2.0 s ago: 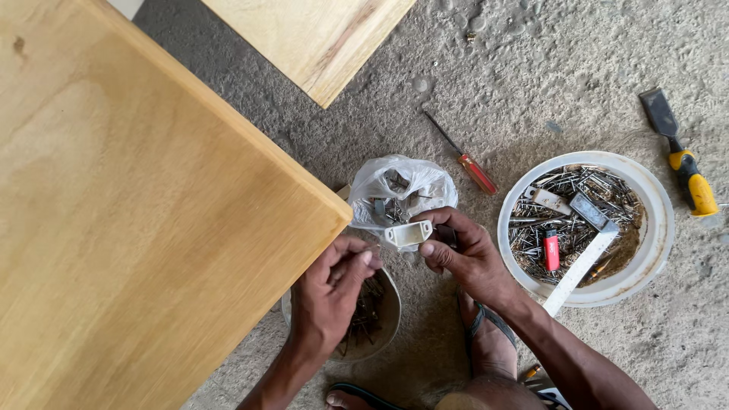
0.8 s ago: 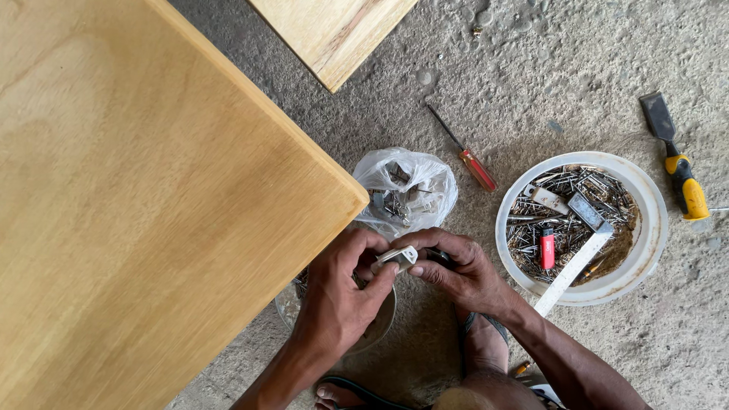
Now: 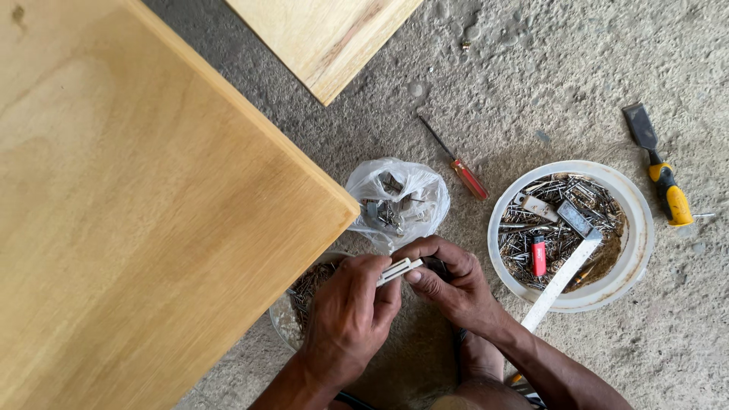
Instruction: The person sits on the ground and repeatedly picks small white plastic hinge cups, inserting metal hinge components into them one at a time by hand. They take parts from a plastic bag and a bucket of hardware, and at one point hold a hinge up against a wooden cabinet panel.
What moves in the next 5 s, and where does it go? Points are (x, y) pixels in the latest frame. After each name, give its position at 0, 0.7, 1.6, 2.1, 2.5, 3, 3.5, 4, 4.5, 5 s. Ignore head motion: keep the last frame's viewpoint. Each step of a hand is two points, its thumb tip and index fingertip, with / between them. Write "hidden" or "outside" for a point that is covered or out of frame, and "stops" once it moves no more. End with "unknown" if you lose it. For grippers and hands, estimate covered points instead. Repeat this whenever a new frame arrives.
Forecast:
white plastic catch housing: (398, 270) (427, 296) (411, 291) (400, 293) (391, 301) (372, 314) (380, 305) (390, 271) (392, 278) (393, 299)
small grey metal insert plate: (394, 270) (423, 298) (400, 289) (393, 293) (379, 302) (363, 311) (354, 301) (366, 286) (381, 291) (389, 301)
dark magnet block with metal plate: (436, 266) (460, 300) hidden hidden hidden hidden hidden hidden hidden hidden
left hand: (399, 282)/(389, 265) (418, 318)/(413, 288) (395, 294)/(391, 290) (390, 299)/(382, 295) (382, 305)/(378, 307) (359, 313)/(357, 312) (349, 302)/(348, 295) (361, 285)/(359, 275) (374, 300)/(374, 286) (384, 304)/(381, 297)
right hand: (416, 283)/(406, 267) (437, 311)/(423, 282) (416, 289)/(409, 281) (405, 297)/(400, 285) (399, 304)/(395, 292) (381, 308)/(378, 303) (385, 302)/(383, 295) (406, 274)/(391, 265) (408, 287)/(395, 269) (405, 303)/(390, 290)

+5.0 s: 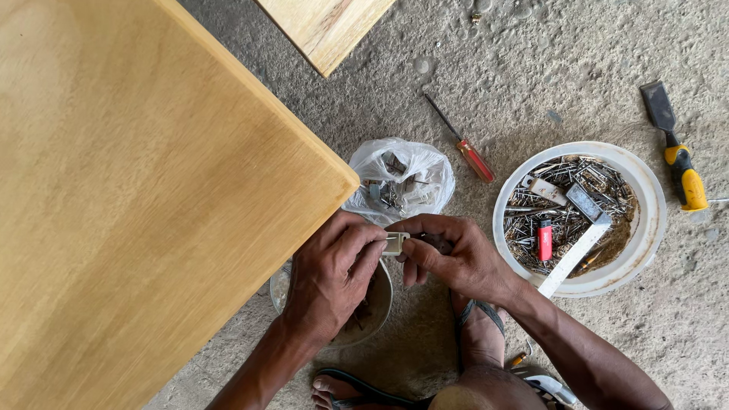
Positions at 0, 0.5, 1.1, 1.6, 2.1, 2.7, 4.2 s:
white plastic catch housing: (394, 243) (390, 240) (394, 244) (381, 256) (384, 255) (397, 239) (364, 232)
small grey metal insert plate: (390, 244) (388, 241) (391, 244) (380, 257) (382, 256) (396, 241) (364, 233)
left hand: (382, 247)/(378, 238) (378, 255)/(379, 241) (386, 257)/(381, 253) (379, 257)/(374, 251) (380, 258)/(380, 238) (388, 244)/(400, 246) (352, 234)/(365, 230)
right hand: (409, 247)/(390, 233) (407, 241)/(387, 228) (409, 246)/(391, 233) (400, 261)/(382, 239) (408, 267)/(404, 245) (420, 252)/(404, 227) (425, 216)/(410, 211)

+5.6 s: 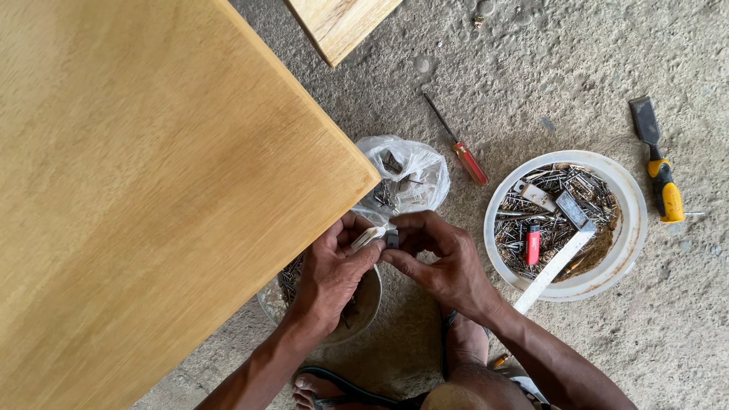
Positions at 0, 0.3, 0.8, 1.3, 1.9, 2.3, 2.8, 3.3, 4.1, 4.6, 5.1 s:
white plastic catch housing: (366, 238) (369, 241) (367, 234) (370, 234) (375, 242) (374, 243) (374, 239) (387, 246) (386, 254) (384, 244) (389, 241)
small grey metal insert plate: hidden (368, 243) hidden hidden hidden hidden (372, 238) (387, 244) hidden hidden hidden
dark magnet block with metal plate: (391, 238) (393, 236) (393, 233) (394, 243) (398, 250) (398, 253) (414, 237) (398, 247) (390, 252) (391, 246) (392, 244)
left hand: (380, 245)/(372, 231) (382, 248)/(371, 236) (380, 240)/(374, 226) (382, 243)/(382, 232) (389, 250)/(389, 240) (387, 252)/(388, 241) (356, 228)/(383, 234) (373, 235)/(382, 244) (374, 243)/(382, 254) (370, 239)/(381, 245) (376, 248)/(383, 245)
right hand: (391, 258)/(393, 231) (394, 251)/(389, 236) (408, 239)/(403, 221) (407, 258)/(394, 238) (410, 268)/(402, 247) (408, 270)/(398, 246) (427, 246)/(420, 233) (416, 284)/(404, 262) (408, 281)/(397, 266) (415, 253)/(414, 230) (404, 262)/(401, 240)

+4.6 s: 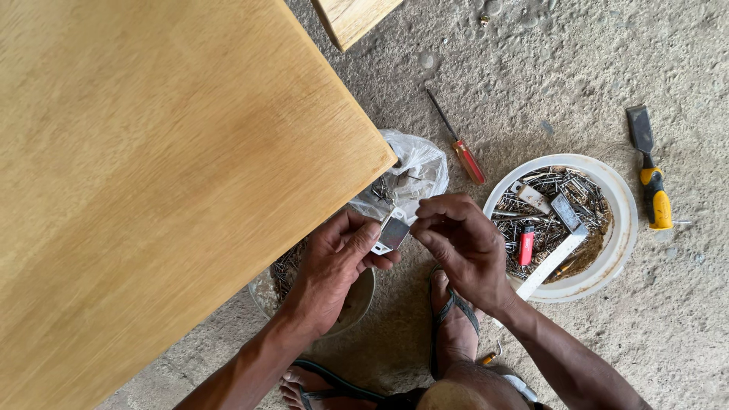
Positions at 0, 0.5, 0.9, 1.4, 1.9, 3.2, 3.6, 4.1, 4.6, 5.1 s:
white plastic catch housing: (387, 231) (392, 228) (403, 223) (415, 240) (407, 248) (401, 240) (400, 253) (406, 260) (408, 241) (402, 232)
dark magnet block with metal plate: (394, 233) (395, 232) (407, 232) (415, 243) (407, 250) (399, 243) (402, 254) (406, 262) (405, 244) (402, 237)
left hand: (373, 225)/(383, 233) (379, 235)/(385, 232) (393, 242)/(396, 220) (403, 264)/(402, 237) (398, 269)/(398, 240) (389, 244)/(388, 257) (408, 271)/(395, 261) (413, 276)/(401, 267) (405, 254)/(395, 224) (399, 243)/(400, 228)
right hand: (417, 242)/(418, 219) (406, 250)/(405, 227) (421, 248)/(422, 223) (432, 258)/(430, 242) (419, 257)/(422, 227) (418, 250)/(395, 233) (419, 258)/(413, 257) (422, 261)/(418, 260) (419, 245)/(404, 226) (423, 241)/(403, 221)

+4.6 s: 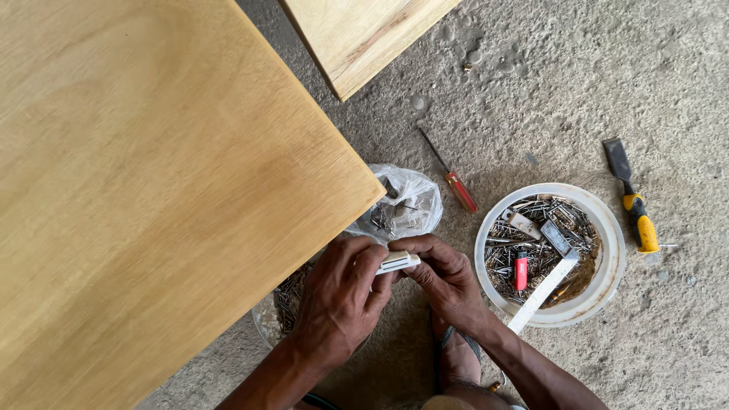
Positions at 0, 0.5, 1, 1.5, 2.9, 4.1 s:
dark magnet block with metal plate: (395, 264) (393, 259) (398, 262) (394, 257) (394, 252) (382, 247)
left hand: (394, 273)/(385, 247) (389, 263)/(390, 250) (400, 280)/(397, 253) (392, 274)/(393, 248) (385, 266)/(380, 257) (386, 257)/(383, 241)

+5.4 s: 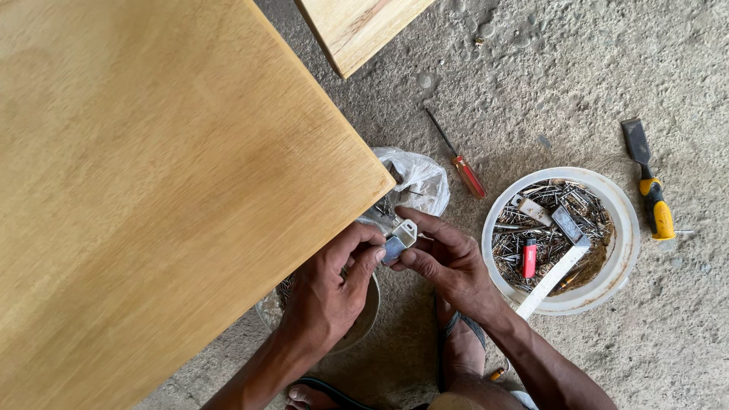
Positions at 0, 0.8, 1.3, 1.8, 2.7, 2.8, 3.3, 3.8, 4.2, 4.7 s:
white plastic catch housing: (402, 237) (445, 214) (430, 227) (405, 240) (402, 258) (404, 253) (406, 274) (406, 285) (418, 276) hidden
dark magnet block with metal plate: (392, 249) (362, 223) (377, 229) (385, 241) (403, 259) (404, 255) hidden hidden hidden hidden
clear plastic bag of hardware: (410, 186) (410, 186) (410, 186) (410, 186) (410, 186) (410, 186) (410, 186) (410, 186) (410, 186) (400, 165)
left hand: (381, 256)/(379, 248) (351, 238)/(348, 227) (360, 233)/(359, 223) (375, 249)/(374, 247) (403, 274)/(393, 254) (403, 269)/(392, 250) (404, 288)/(398, 285) (407, 295)/(403, 291) (405, 276)/(399, 266) (374, 190)/(372, 172)
right hand: (410, 258)/(403, 218) (451, 229)/(446, 199) (440, 242)/(433, 211) (418, 255)/(409, 222) (422, 271)/(412, 244) (421, 270)/(411, 243) (421, 287)/(410, 269) (420, 294)/(409, 278) (424, 286)/(416, 272) (404, 240)/(399, 187)

